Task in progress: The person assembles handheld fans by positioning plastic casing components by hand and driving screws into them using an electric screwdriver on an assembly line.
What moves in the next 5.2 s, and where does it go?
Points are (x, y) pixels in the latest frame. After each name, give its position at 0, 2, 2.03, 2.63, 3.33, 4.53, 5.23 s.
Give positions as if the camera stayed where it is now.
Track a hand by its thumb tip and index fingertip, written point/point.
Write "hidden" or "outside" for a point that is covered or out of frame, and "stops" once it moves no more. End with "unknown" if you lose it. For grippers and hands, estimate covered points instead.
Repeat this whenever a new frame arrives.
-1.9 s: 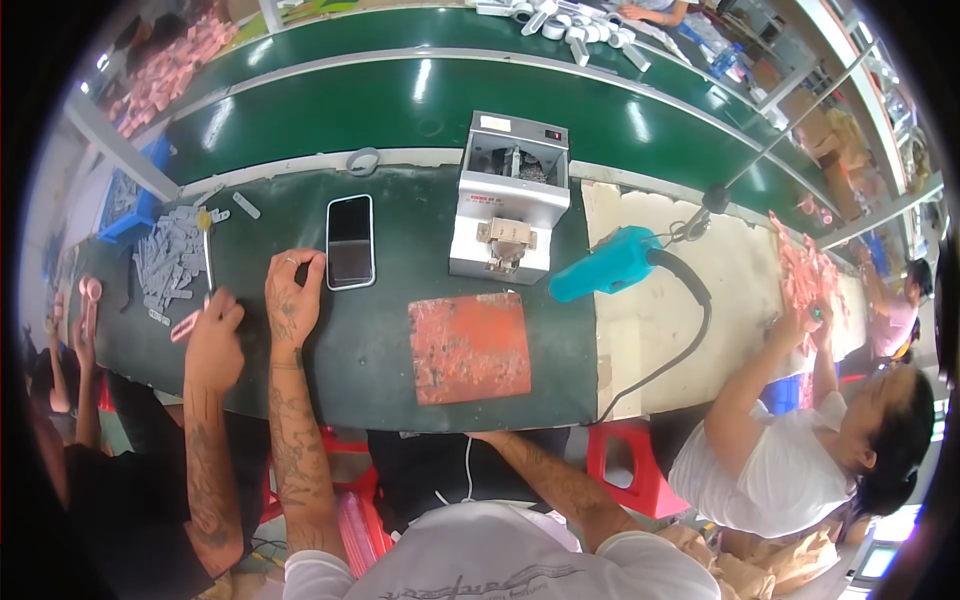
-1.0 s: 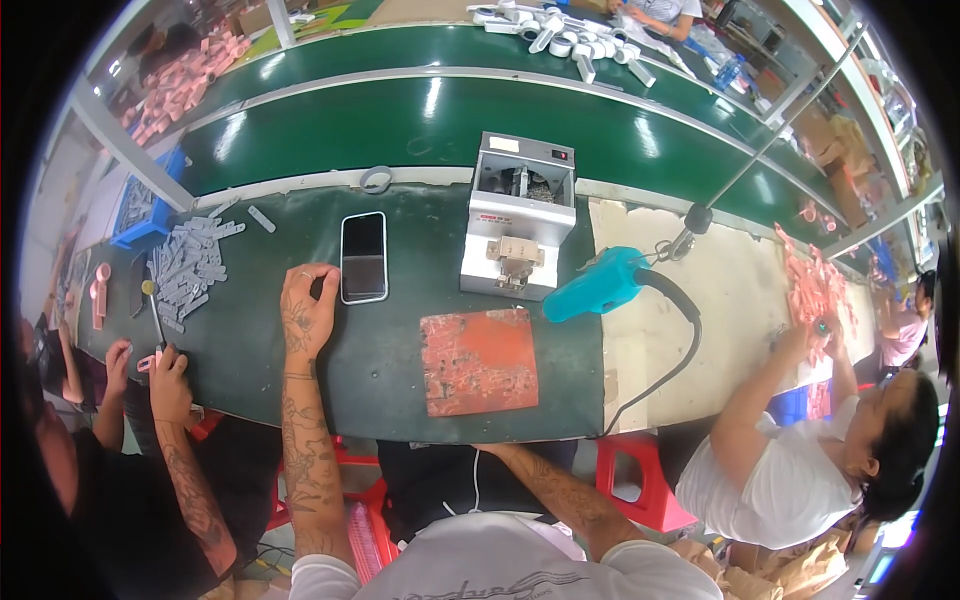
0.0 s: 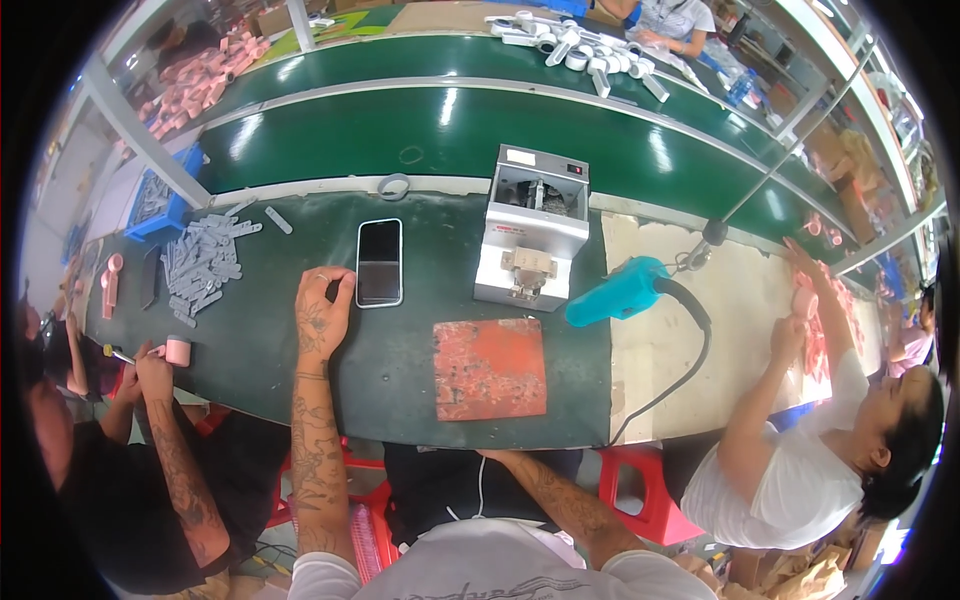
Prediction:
teal electric screwdriver: (618, 292) (618, 292) (618, 292) (618, 292) (618, 292) (681, 433) (656, 398)
pink handheld fan: hidden hidden hidden (735, 290) (735, 290) (647, 303) (546, 351)
right hand: (495, 429)/(497, 424) (465, 431)/(468, 426) (465, 431)/(468, 426) (467, 434)/(470, 427) (493, 528)/(482, 520) (625, 431)/(645, 398) (665, 406)/(615, 368)

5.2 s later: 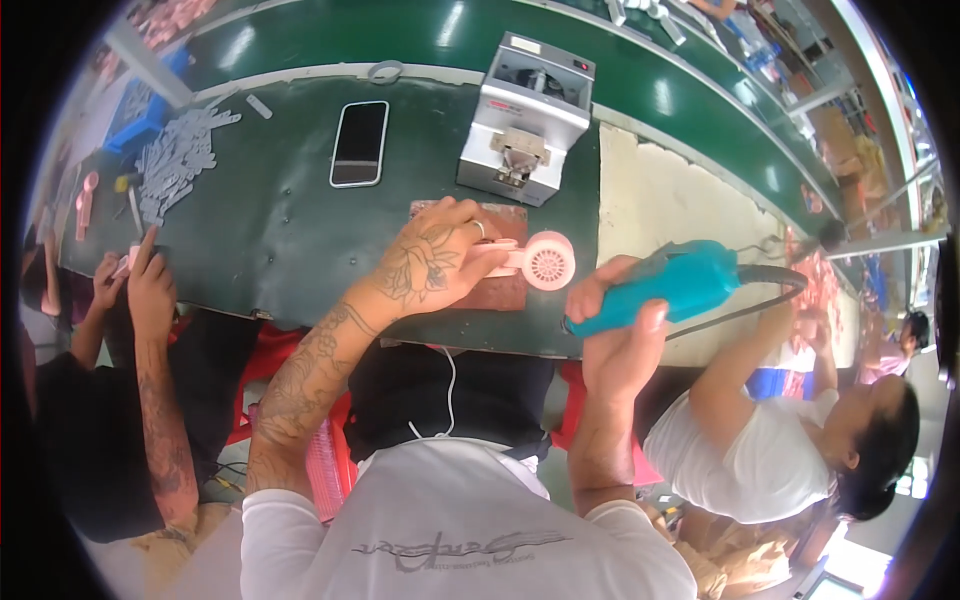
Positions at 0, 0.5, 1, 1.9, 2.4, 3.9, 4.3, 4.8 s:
teal electric screwdriver: (657, 288) (579, 96) (603, 152) (583, 182) (612, 136) (584, 98) (603, 135) (607, 207)
pink handheld fan: (525, 261) (542, 256) (542, 258) (545, 264) (551, 250) (537, 254) (535, 252) (529, 259)
left hand: (498, 264)/(492, 245) (511, 268)/(509, 238) (513, 268)/(501, 234) (523, 271)/(512, 235) (524, 265)/(518, 236) (511, 264)/(510, 232) (501, 256)/(508, 229) (501, 260)/(511, 232)
right hand: (662, 306)/(604, 264) (539, 87)/(534, 95) (557, 141)/(545, 146) (559, 179)/(549, 193) (597, 123)/(574, 119) (547, 94)/(541, 99) (571, 127)/(553, 132) (580, 208)/(563, 191)

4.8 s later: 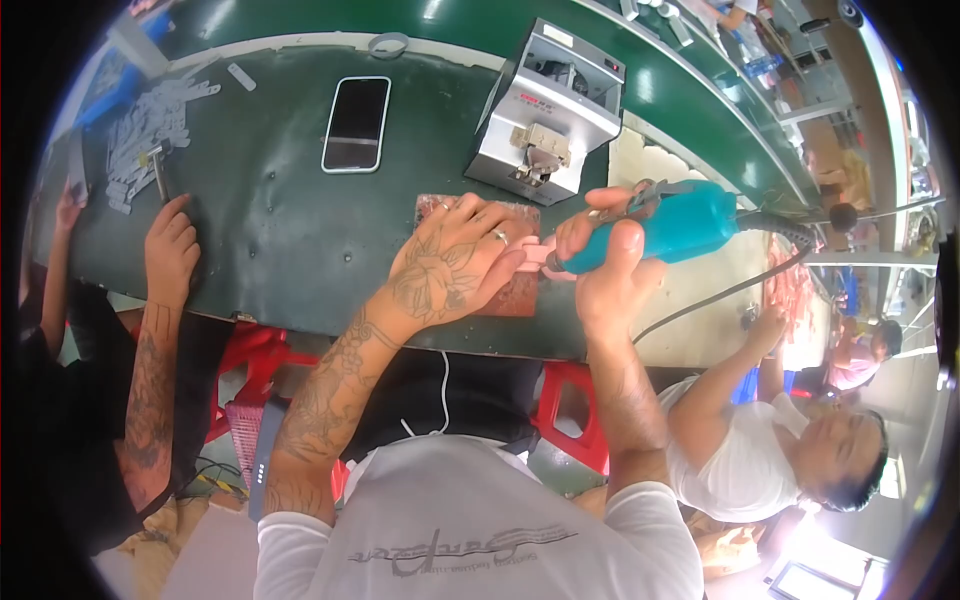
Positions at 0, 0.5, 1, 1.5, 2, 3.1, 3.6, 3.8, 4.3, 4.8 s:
teal electric screwdriver: (653, 228) (661, 229) (731, 189) (682, 201) (667, 192) (676, 296) (662, 278) (662, 277) (671, 241) (668, 143)
pink handheld fan: (533, 255) (544, 254) (482, 251) (240, 147) (210, 146) stops
pink handheld fan: (651, 255) (651, 255) (651, 255) (651, 255) (651, 255) (631, 250) (550, 266) (550, 269) (539, 261) (536, 238)
left hand: (510, 258)/(520, 228) (534, 259)/(532, 243) (451, 264)/(459, 246) (225, 166)/(223, 144) (430, 146)/(421, 96) (619, 259)/(603, 238) (539, 270)/(536, 241) (543, 278)/(541, 242) (533, 272)/(524, 250) (526, 253)/(514, 225)
right hand: (619, 222)/(589, 195) (630, 215)/(599, 218) (748, 166)/(704, 148) (667, 175)/(647, 164) (664, 187)/(643, 162) (677, 305)/(649, 263) (680, 285)/(632, 239) (681, 282)/(630, 240) (687, 262)/(612, 192) (651, 135)/(611, 104)

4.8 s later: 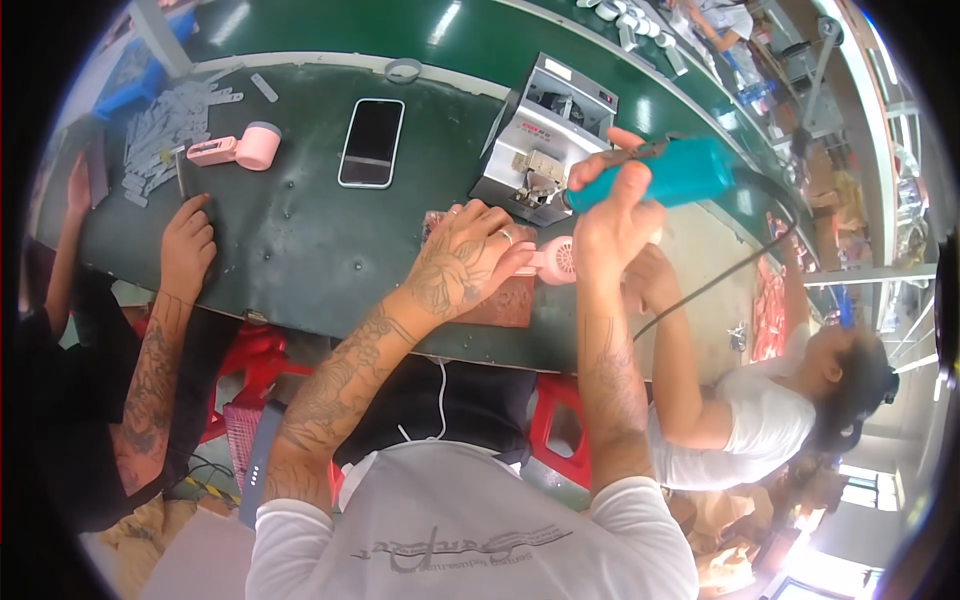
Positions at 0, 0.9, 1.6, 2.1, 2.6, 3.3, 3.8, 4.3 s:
teal electric screwdriver: (657, 175) (641, 206) (636, 207) (632, 141) (622, 149) (638, 236) (644, 225) (672, 357)
pink handheld fan: (537, 259) (534, 269) (544, 271) (526, 263) (532, 270) (534, 269) (538, 259) (528, 316)
left hand: (527, 274)/(516, 248) (527, 280)/(515, 246) (539, 281)/(528, 251) (513, 267)/(516, 244) (516, 274)/(518, 247) (514, 273)/(516, 252) (518, 265)/(525, 240) (497, 315)/(516, 291)
right hand: (641, 168)/(609, 139) (615, 196)/(589, 177) (617, 194)/(586, 213) (599, 131)/(585, 119) (594, 136)/(573, 143) (607, 230)/(582, 217) (592, 223)/(573, 221) (680, 368)/(626, 321)

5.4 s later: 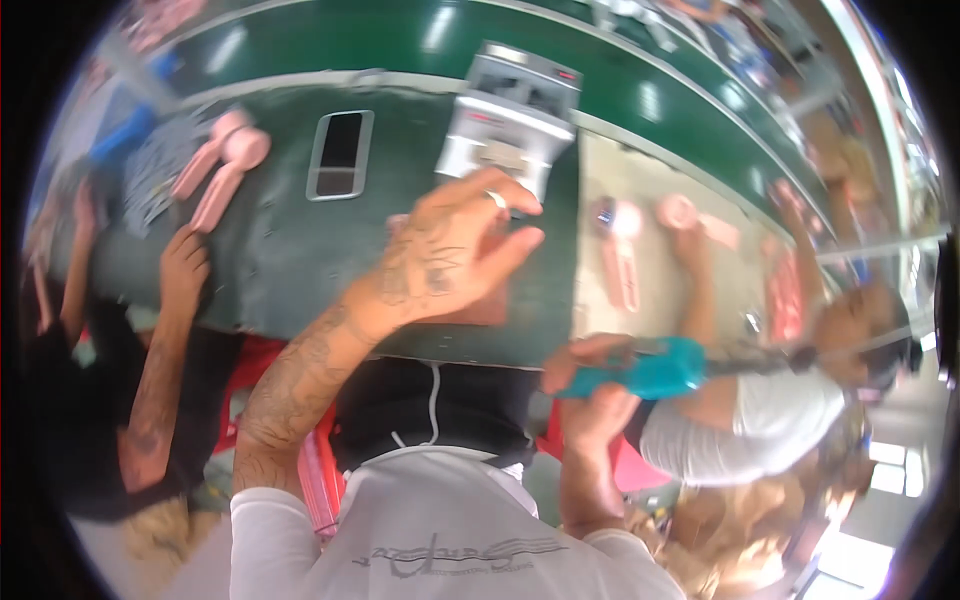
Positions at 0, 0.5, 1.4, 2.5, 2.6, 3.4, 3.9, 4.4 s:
teal electric screwdriver: (638, 369) (651, 402) (650, 281) (618, 185) (615, 186) (602, 188) (597, 136) (622, 228)
pink handheld fan: (619, 247) (626, 251) (522, 270) (522, 265) (521, 265) (521, 270) (521, 266) (517, 261)
left hand: (532, 235)/(530, 209) (633, 270)/(615, 260) (499, 287)/(500, 262) (513, 286)/(513, 239) (513, 286)/(512, 238) (512, 288)/(508, 247) (502, 281)/(515, 241) (495, 273)/(516, 238)
right hand: (617, 395)/(583, 344) (626, 427)/(601, 369) (635, 289)/(596, 250) (573, 174)/(560, 171) (572, 176)/(559, 171) (562, 179)/(552, 182) (554, 128)/(549, 133) (588, 223)/(571, 203)

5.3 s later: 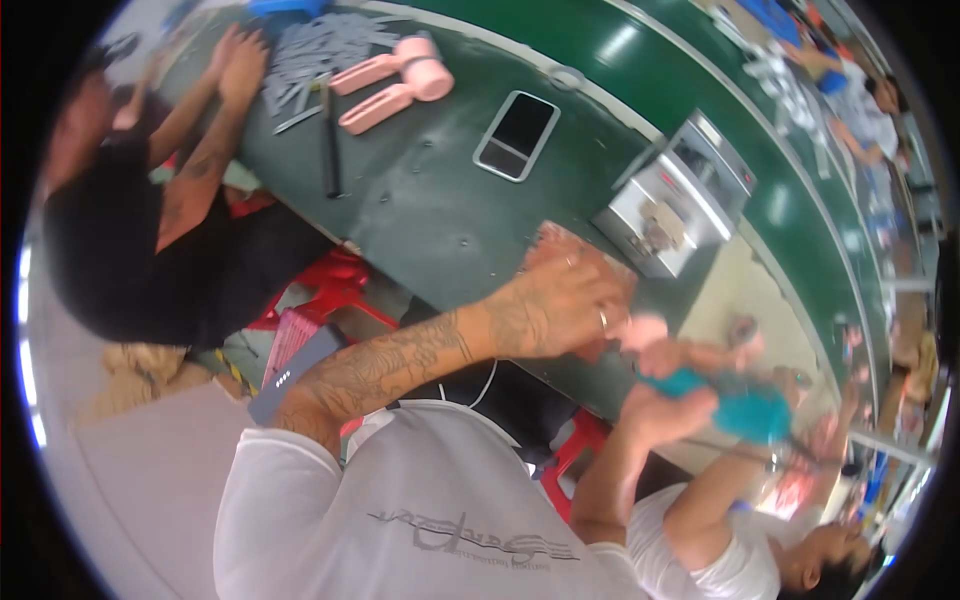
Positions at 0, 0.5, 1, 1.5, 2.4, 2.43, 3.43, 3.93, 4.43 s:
teal electric screwdriver: (727, 405) (714, 388) (695, 390) (668, 393) (685, 376) (686, 374) (673, 418) (676, 458) (723, 400)
pink handheld fan: (630, 330) (440, 208) (421, 156) (419, 119) (425, 125) (423, 124) (427, 102) stops
pink handheld fan: (742, 339) (742, 339) (742, 339) (742, 339) (742, 339) (742, 339) (742, 339) (726, 342) (636, 319)
left hand: (596, 334)/(617, 312) (426, 234)/(414, 210) (408, 183)/(392, 162) (404, 136)/(393, 125) (413, 146)/(401, 125) (411, 146)/(400, 125) (574, 204)/(575, 176) (724, 362)/(706, 332) (611, 319)/(620, 298)
right hand: (706, 403)/(695, 344) (703, 397)/(684, 346) (679, 391)/(670, 348) (645, 384)/(644, 349) (672, 368)/(663, 332) (674, 367)/(664, 331) (644, 412)/(647, 377) (650, 459)/(649, 412) (712, 405)/(686, 349)

